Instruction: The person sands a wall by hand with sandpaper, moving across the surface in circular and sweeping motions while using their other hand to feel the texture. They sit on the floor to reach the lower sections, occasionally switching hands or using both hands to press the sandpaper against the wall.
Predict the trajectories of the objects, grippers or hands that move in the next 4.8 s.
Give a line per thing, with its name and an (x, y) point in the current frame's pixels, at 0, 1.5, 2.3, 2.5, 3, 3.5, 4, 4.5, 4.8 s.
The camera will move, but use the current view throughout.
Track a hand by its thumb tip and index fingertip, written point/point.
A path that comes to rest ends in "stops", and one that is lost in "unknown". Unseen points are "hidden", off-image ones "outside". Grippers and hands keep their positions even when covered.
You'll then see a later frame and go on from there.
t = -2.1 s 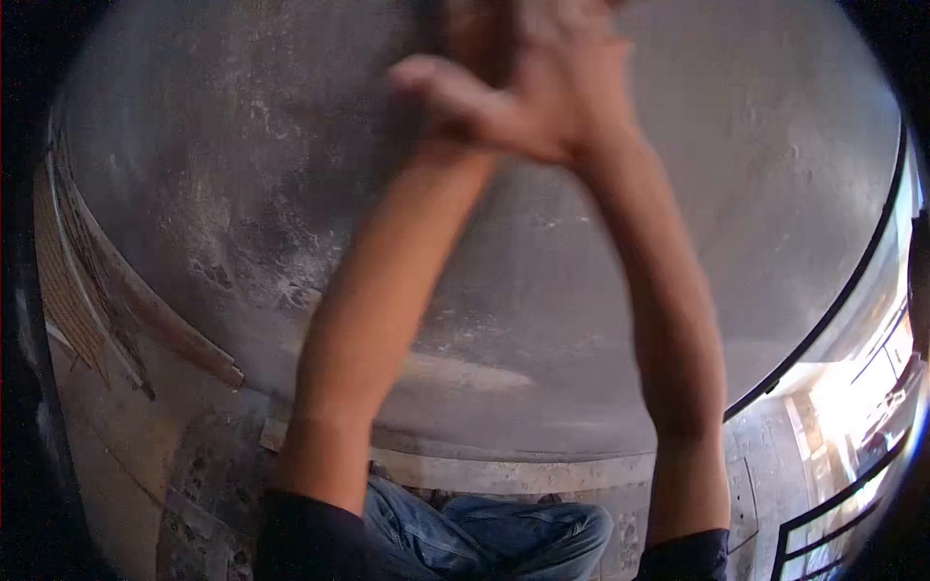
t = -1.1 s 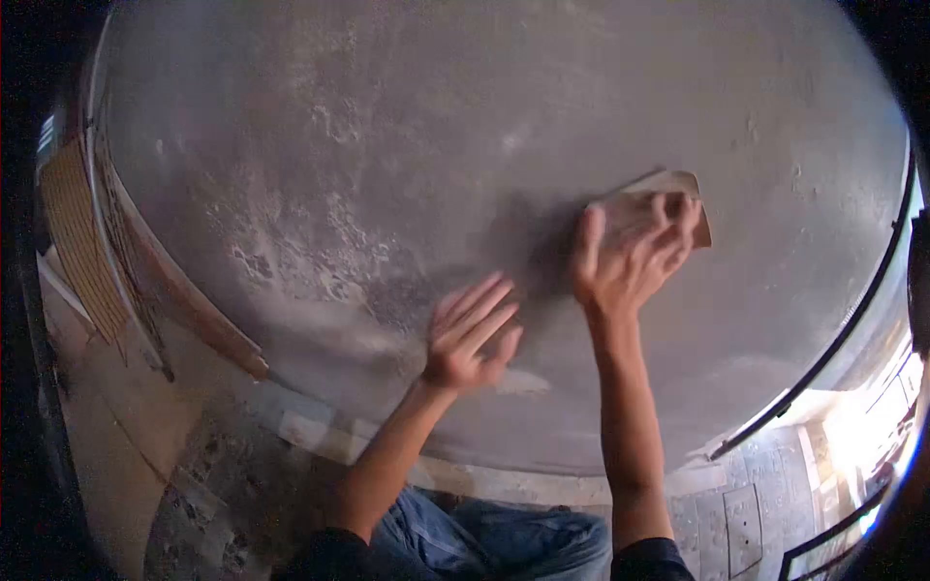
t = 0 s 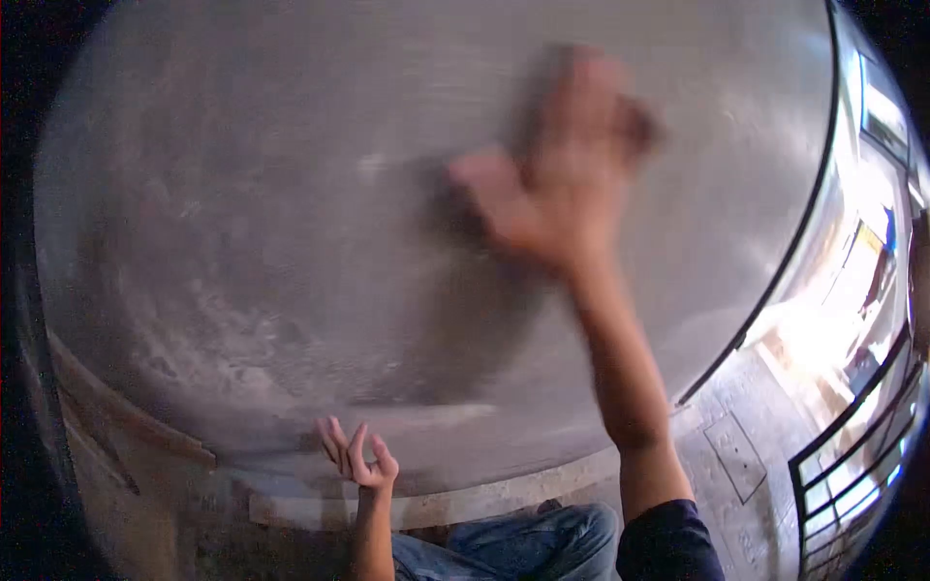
brown sandpaper sheet: (603, 123) (703, 303) (670, 377) (635, 390) (650, 410) (688, 337) (458, 359) (415, 414) (506, 153)
left hand: (376, 438)/(364, 424) (596, 357)/(582, 317) (584, 355)/(587, 313) (591, 354)/(591, 313) (592, 353)/(590, 311) (576, 383)/(569, 335) (369, 443)/(329, 424) (355, 445)/(316, 428) (354, 443)/(315, 427)
right hand: (504, 164)/(573, 84) (666, 327)/(695, 283) (678, 367)/(692, 365) (634, 381)/(661, 382) (668, 396)/(673, 399) (672, 329)/(697, 324) (474, 375)/(446, 355) (444, 430)/(395, 430) (473, 157)/(504, 78)

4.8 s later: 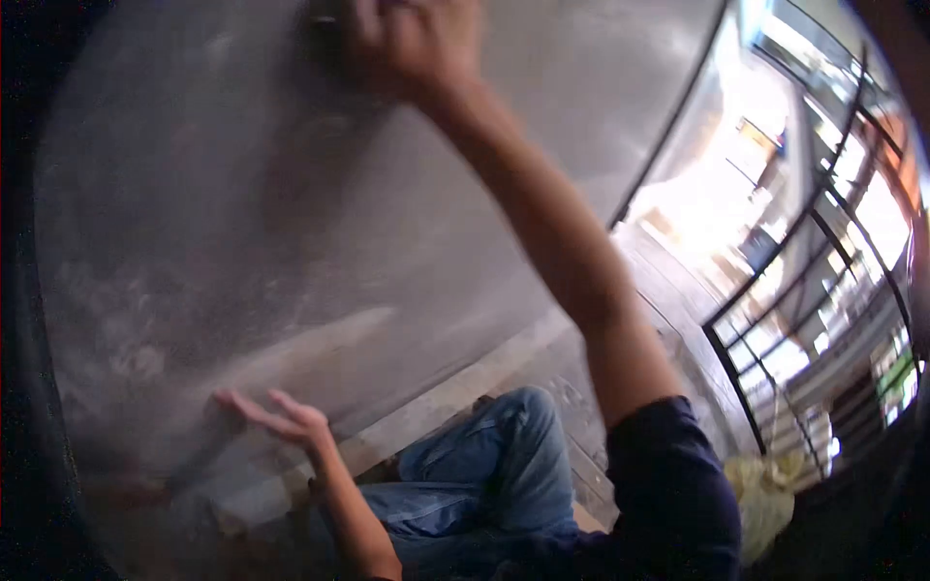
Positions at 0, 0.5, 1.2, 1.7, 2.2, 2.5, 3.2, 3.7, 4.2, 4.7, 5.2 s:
brown sandpaper sheet: (363, 20) (382, 3) (388, 12) (392, 17) (387, 26) (384, 31) (457, 263) (472, 282) (473, 287) (464, 286) (449, 280)
left hand: (268, 392)/(227, 390) (271, 384)/(233, 382) (273, 381)/(234, 380) (272, 375)/(236, 378) (273, 375)/(236, 380) (273, 375)/(237, 379) (337, 387)/(303, 380) (395, 408)/(371, 389) (418, 415)/(396, 395) (404, 411)/(381, 392) (392, 403)/(369, 387)
right hand: (330, 30)/outside (284, 109)/outside unknown

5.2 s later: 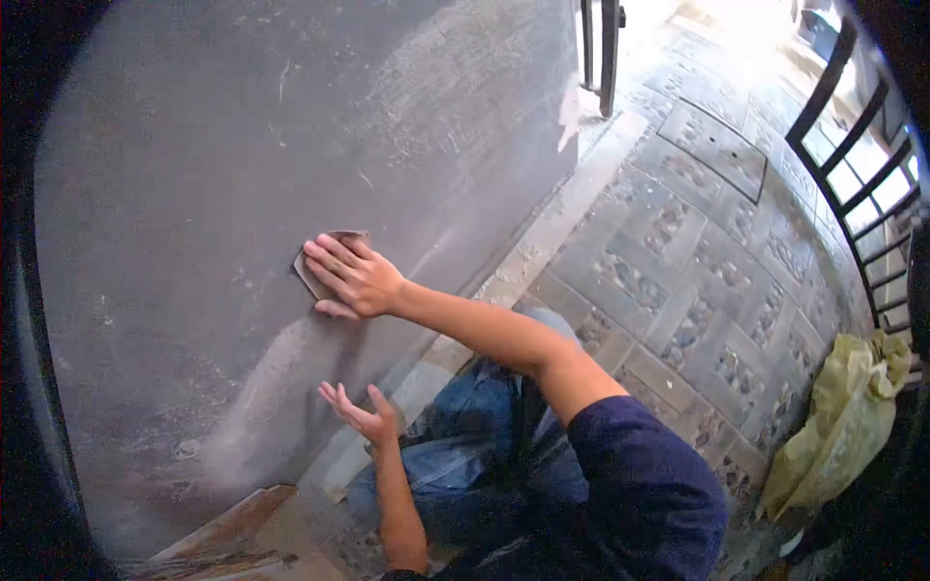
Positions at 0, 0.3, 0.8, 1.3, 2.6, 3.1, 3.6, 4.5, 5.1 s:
brown sandpaper sheet: (331, 263) (367, 239) (240, 209) (231, 165) (556, 4) outside hidden (54, 352) hidden
left hand: (367, 387)/(335, 384) (364, 382)/(333, 379) (254, 397)/(227, 414) (286, 378)/(247, 411) (339, 135)/(261, 105) (329, 159)/(253, 127) (264, 325)/(212, 334) (297, 364)/(264, 370) (254, 391)/(225, 409)
right hand: (317, 308)/(307, 259) (349, 277)/(353, 230) (225, 283)/(210, 220) (222, 190)/(217, 121) outside (274, 70)/(243, 5) unknown

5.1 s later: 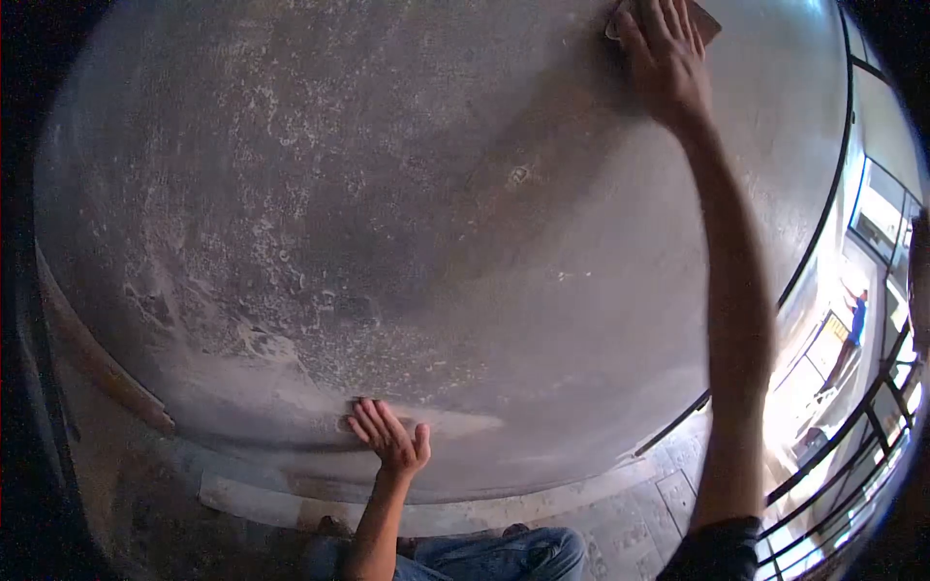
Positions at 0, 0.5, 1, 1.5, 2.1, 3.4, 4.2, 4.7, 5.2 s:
brown sandpaper sheet: (666, 23) (465, 289) (578, 71) (589, 55) (582, 56) (507, 273) (517, 406) (527, 364) (506, 408)
left hand: (424, 425)/(378, 401) (417, 426)/(375, 399) (420, 426)/(378, 402) (418, 427)/(377, 403) (422, 429)/(379, 403) (424, 427)/(378, 400) (415, 429)/(373, 396) (442, 461)/(401, 421) (554, 431)/(496, 402)
right hand: (545, 213)/(532, 165) (504, 344)/(448, 319) (548, 109)/(546, 40) (515, 64)/(536, 69) (499, 123)/(496, 96) (423, 355)/(436, 247) (459, 421)/(502, 380) (503, 440)/(563, 327) (620, 451)/(576, 379)

